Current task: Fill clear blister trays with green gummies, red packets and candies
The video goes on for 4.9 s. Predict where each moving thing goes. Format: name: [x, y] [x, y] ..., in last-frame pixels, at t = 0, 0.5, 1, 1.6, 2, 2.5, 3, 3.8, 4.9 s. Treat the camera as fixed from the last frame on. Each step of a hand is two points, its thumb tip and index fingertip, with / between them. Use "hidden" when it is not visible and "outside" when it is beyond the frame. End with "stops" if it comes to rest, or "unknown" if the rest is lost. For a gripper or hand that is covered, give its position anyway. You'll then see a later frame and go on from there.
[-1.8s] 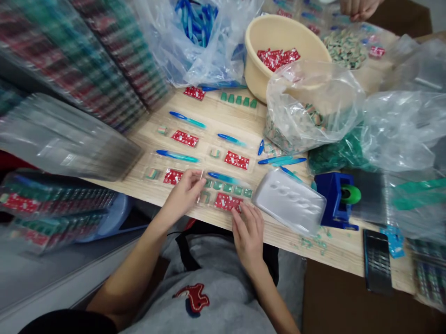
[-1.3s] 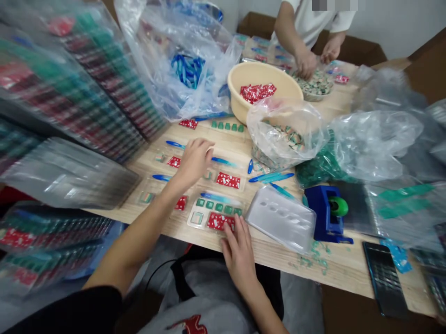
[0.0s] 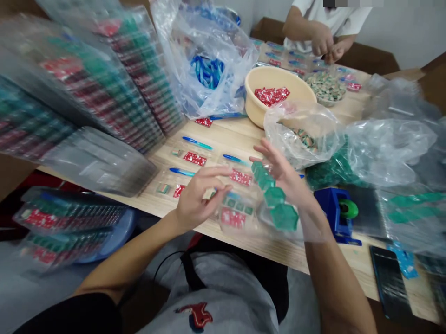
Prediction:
clear blister tray with five green gummies: [272, 195] [239, 159] [237, 167] [241, 167] stops
clear blister tray with five green gummies: [417, 201] [417, 201] [417, 201] [436, 206] outside [304, 168] [184, 177] [185, 180] [185, 180]
clear blister tray with five green gummies: [417, 216] [417, 216] [417, 216] [417, 216] [417, 216] [417, 216] [417, 216] [417, 216] [246, 162]
left hand: [228, 187]/[224, 187] [217, 159]/[219, 149] [219, 166]/[220, 162] [442, 241]/[433, 218] outside [282, 179]/[280, 162] [156, 183]/[155, 174] [384, 222]/[382, 206] [226, 173]/[218, 150]
right hand: [253, 174]/[257, 143] [255, 166]/[255, 165] [253, 169]/[255, 163] [335, 249]/[326, 242] [414, 279]/[397, 264] [316, 194]/[314, 170] [200, 176]/[194, 168] [312, 260]/[301, 248] [255, 178]/[253, 174]

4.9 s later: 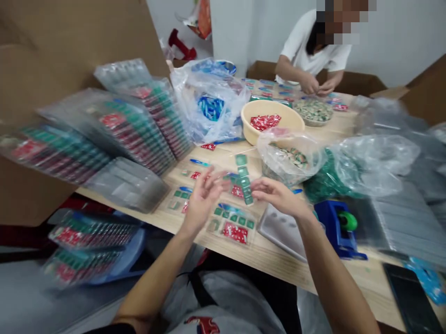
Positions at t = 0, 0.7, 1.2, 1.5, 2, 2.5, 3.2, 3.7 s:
clear blister tray with five green gummies: [244, 179] [203, 168] [219, 162] [241, 182] [196, 182] [193, 187] [226, 210] [221, 200]
blister tray with red packet and blue pen: [236, 189] [236, 189] [236, 189] [221, 193] [194, 199] [190, 202] hidden hidden
blister tray with red packet and blue pen: [196, 172] [201, 174] [217, 168] [239, 188] [195, 192] [192, 195] [223, 220] [217, 211]
left hand: [224, 189]/[218, 170] [190, 167]/[186, 166] [201, 161]/[197, 162] [228, 178]/[225, 177] [177, 174]/[181, 179] [169, 183]/[173, 185] [205, 200]/[208, 201] [201, 191]/[204, 198]
right hand: [250, 193]/[249, 189] [210, 166]/[214, 162] [228, 160]/[231, 159] [248, 184]/[251, 183] [214, 183]/[219, 177] [205, 186]/[208, 187] [233, 217]/[250, 198] [229, 201]/[228, 204]

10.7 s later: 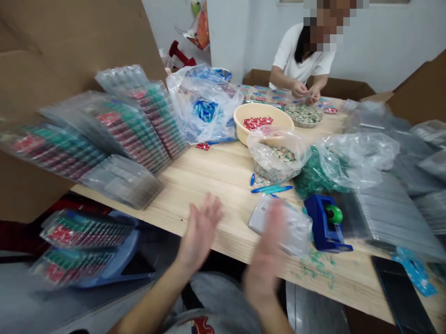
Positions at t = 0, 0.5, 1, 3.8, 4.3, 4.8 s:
plastic bag of green gummies: [338, 167] [338, 167] [338, 167] [349, 173] [341, 171] [340, 170]
left hand: [189, 202]/[210, 192] [198, 205]/[227, 214] [224, 192]/[236, 197] [347, 165]/[347, 170] unknown
right hand: [246, 255]/[263, 208] [191, 250]/[204, 214] [241, 256]/[243, 234] [377, 176]/[365, 170] [361, 165]/[359, 159] [389, 169]/[384, 161]

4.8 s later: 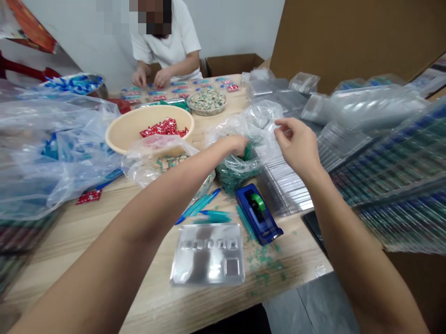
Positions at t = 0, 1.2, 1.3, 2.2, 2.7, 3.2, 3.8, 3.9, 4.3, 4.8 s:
handful of green gummies: [247, 150] [249, 137] [248, 140] [259, 190] [250, 193] [269, 203] [300, 247] [284, 247] [244, 276] [244, 288]
green square gummy: hidden hidden hidden hidden hidden hidden hidden hidden outside [169, 245]
left hand: [243, 153]/[244, 154] [254, 134]/[259, 133] [250, 133]/[258, 132] [222, 162]/[225, 153] [234, 215]/[235, 200] [260, 216]/[255, 223] [244, 141]/[247, 143] [238, 160]/[247, 154] [182, 321]/[196, 282] [167, 247]/[178, 236]

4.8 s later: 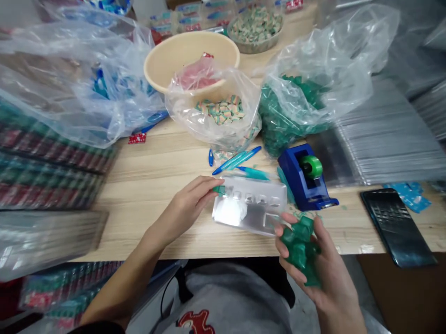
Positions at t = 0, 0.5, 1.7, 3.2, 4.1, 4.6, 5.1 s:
handful of green gummies: [301, 248] [283, 238] [271, 243] [280, 261] [282, 257] [279, 252] [275, 255]
green square gummy: hidden hidden [252, 226] [219, 206] [237, 196] stops
green square gummy: hidden hidden hidden hidden hidden [269, 232] [252, 238]
left hand: [214, 192]/[225, 185] [227, 198]/[234, 193] [246, 229]/[252, 219] [216, 205]/[219, 196] [244, 201]/[238, 193] [244, 215]/[255, 204] [248, 240]/[253, 236]
right hand: [311, 216]/[282, 215] [294, 207]/[264, 208] [249, 233]/[246, 218] [270, 245]/[264, 241] [272, 242]/[265, 235] [270, 238]/[262, 223] [257, 241]/[262, 231]

